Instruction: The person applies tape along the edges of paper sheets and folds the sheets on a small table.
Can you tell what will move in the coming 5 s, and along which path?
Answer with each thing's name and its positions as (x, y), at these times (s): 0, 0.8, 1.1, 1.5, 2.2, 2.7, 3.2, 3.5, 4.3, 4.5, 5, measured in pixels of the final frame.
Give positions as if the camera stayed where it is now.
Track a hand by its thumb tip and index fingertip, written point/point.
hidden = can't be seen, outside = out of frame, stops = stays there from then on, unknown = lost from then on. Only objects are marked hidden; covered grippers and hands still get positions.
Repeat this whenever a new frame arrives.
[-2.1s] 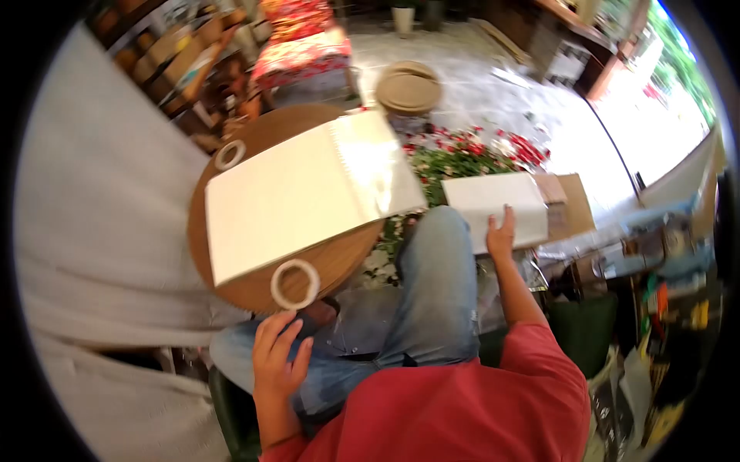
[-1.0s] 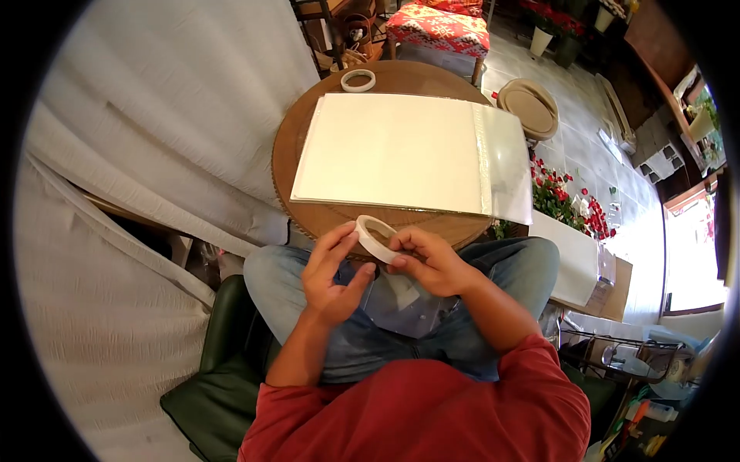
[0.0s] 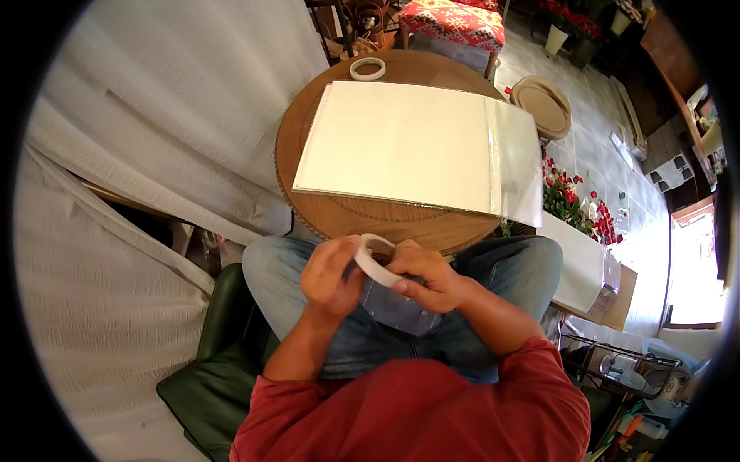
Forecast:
white tape roll: (379, 260) (390, 246) (396, 271) (401, 279) (408, 275) (410, 277) (412, 279) (403, 269) (517, 184) (512, 173) (501, 172)
left hand: (364, 253)/(361, 240) (371, 262)/(363, 237) (383, 275)/(382, 258) (379, 278)/(377, 256) (390, 290)/(382, 267) (394, 293)/(386, 270) (381, 287)/(376, 263) (378, 259)/(375, 255) (368, 196)/(377, 180) (368, 185)/(374, 175) (368, 181)/(373, 174)
right hand: (395, 288)/(383, 276) (398, 268)/(392, 263) (400, 263)/(396, 244) (398, 259)/(408, 244) (404, 265)/(420, 256) (406, 266)/(425, 257) (408, 267)/(425, 255) (397, 267)/(400, 257) (484, 218)/(500, 193) (487, 207)/(500, 180) (487, 195)/(495, 184)

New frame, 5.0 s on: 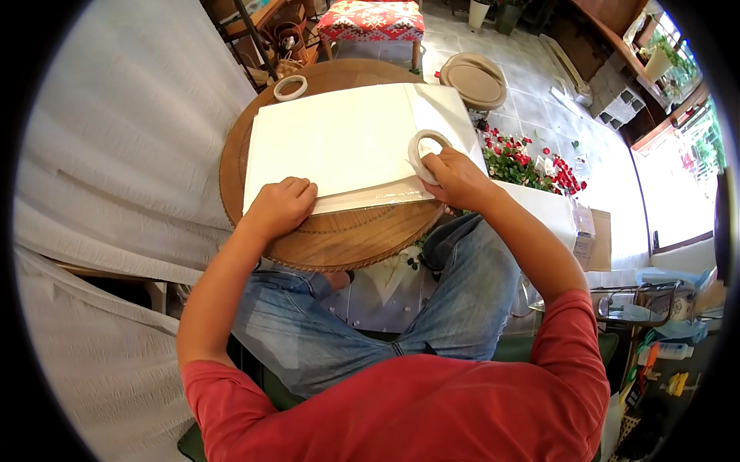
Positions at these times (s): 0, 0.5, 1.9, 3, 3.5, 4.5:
white tape roll: (430, 156) (432, 197) (430, 207) (410, 271) (462, 203) hidden
white paper sheet with clear plastic edge: (356, 141) (357, 174) (351, 172) stops
left hand: (308, 199)/(310, 191) (306, 230)/(309, 220) (306, 242)/(306, 226) (318, 276)/(319, 282) (239, 232)/(239, 236) (246, 246)/(246, 243)
right hand: (425, 181)/(429, 169) (430, 220)/(422, 211) (414, 226)/(425, 212) (410, 280)/(404, 263) (450, 207)/(450, 203) (431, 206)/(437, 202)

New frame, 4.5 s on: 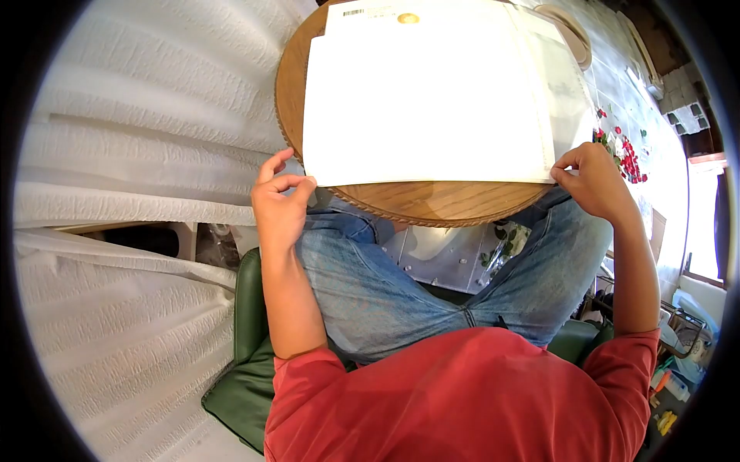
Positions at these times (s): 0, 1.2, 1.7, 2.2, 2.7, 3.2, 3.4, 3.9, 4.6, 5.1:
white tape roll: hidden hidden hidden hidden hidden hidden (596, 211) hidden hidden (621, 290)
left hand: (311, 182)/(311, 178) (393, 219)/(363, 166) (407, 220)/(372, 167) (483, 223)/(462, 164) (526, 221)/(531, 169) (544, 167)/(535, 162) (539, 172)/(530, 168) (550, 175)/(534, 171) (544, 169)/(523, 165) (537, 212)/(528, 209)
right hand: (560, 172)/(562, 168) (562, 173)/(561, 174) (561, 171)/(560, 172) (562, 172)/(561, 171) (562, 174)/(563, 172) (564, 179)/(565, 166) (559, 179)/(560, 176) (557, 184)/(559, 179) (585, 186)/(581, 187) (575, 290)/(586, 278)

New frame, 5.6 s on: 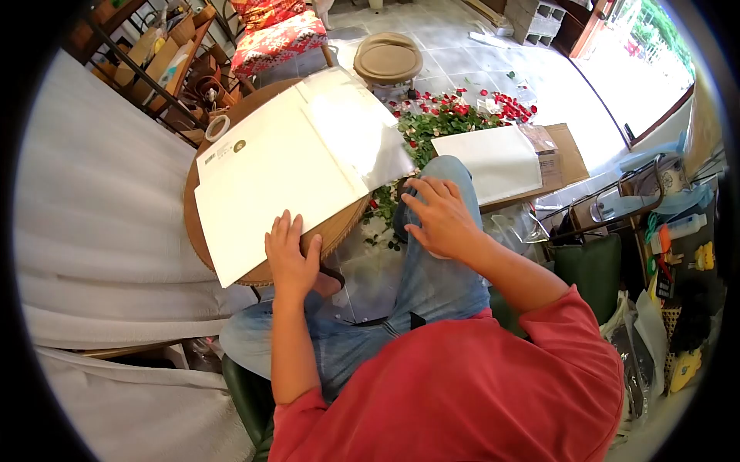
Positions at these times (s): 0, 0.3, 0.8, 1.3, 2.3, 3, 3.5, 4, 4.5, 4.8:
white paper sheet with clear plastic edge: (295, 186) (295, 186) (300, 185) (298, 186) (280, 199) (424, 89) (490, 159) (491, 168) (489, 160) (487, 162)
left hand: (317, 239)/(298, 218) (316, 238)/(299, 220) (311, 237)/(301, 222) (311, 237)/(299, 223) (298, 237)/(290, 224) (295, 236)/(269, 224) (290, 239)/(269, 224) stops
right hand: (410, 219)/(411, 199) (419, 242)/(426, 227) (389, 147)/(401, 142) (395, 134)/(401, 135) (326, 181)/(329, 186) (519, 73)/(515, 75) (544, 161)/(543, 163) (539, 178)/(540, 186) (479, 161)/(494, 152) (476, 171)/(490, 159)

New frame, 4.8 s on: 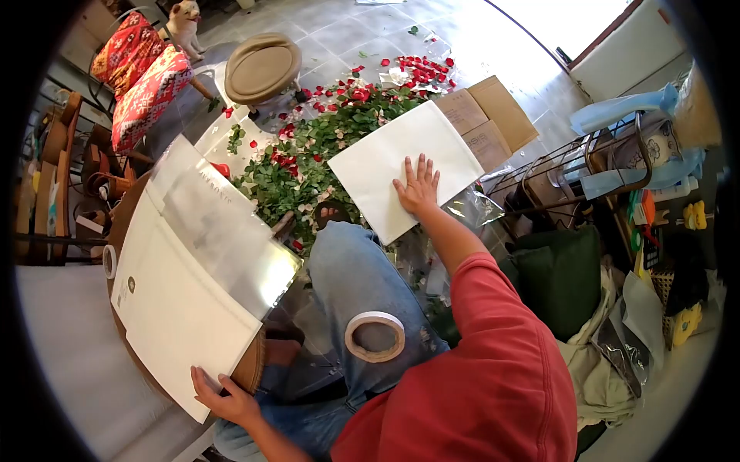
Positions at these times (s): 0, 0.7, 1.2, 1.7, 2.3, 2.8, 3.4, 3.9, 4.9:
white paper sheet with clear plastic edge: (405, 170) (407, 165) (407, 165) (407, 165) (417, 153) (457, 87) (579, 94) (28, 202) (172, 304)
white paper sheet with clear plastic edge: hidden hidden hidden hidden (417, 156) (462, 93) (594, 109) hidden (164, 346)
left hand: (217, 377)/(196, 367) (216, 378)/(196, 369) (217, 377)/(198, 368) (217, 377)/(199, 369) (218, 377)/(200, 369) (218, 379)/(197, 372) (227, 388)/(206, 380) outside/(204, 406) (127, 362)/(127, 352)
right hand: (395, 180)/(409, 157) (362, 205)/(376, 168) (361, 211)/(367, 177) (368, 205)/(371, 182) (381, 193)/(383, 190) (476, 111)/(470, 109) (620, 59)/(624, 65) unknown

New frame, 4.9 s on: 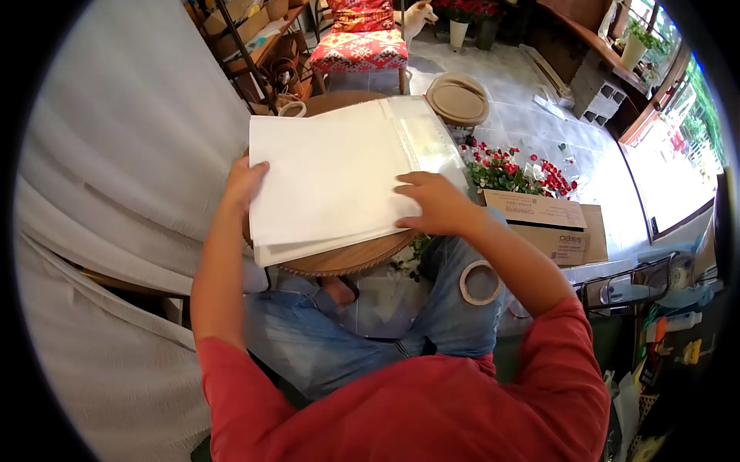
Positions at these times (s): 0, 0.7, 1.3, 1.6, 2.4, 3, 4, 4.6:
white tape roll: (480, 282) (480, 282) (475, 279) (481, 283) (399, 301) (443, 278) hidden hidden
white paper sheet with clear plastic edge: (341, 179) (352, 171) (355, 171) (367, 172) hidden hidden hidden hidden
left hand: (269, 164)/(272, 162) (267, 167)/(267, 166) (259, 163)/(253, 152) (364, 294)/(366, 276) (377, 322)/(370, 318) (324, 291)/(315, 291) (262, 257)/(255, 254) (262, 259)/(256, 258)
right hand: (401, 223)/(398, 190) (448, 236)/(447, 214) (467, 283)/(474, 273) (477, 309)/(481, 299) (385, 331)/(389, 319) (430, 274)/(430, 269) (436, 209)/(442, 209) (436, 209)/(441, 208)

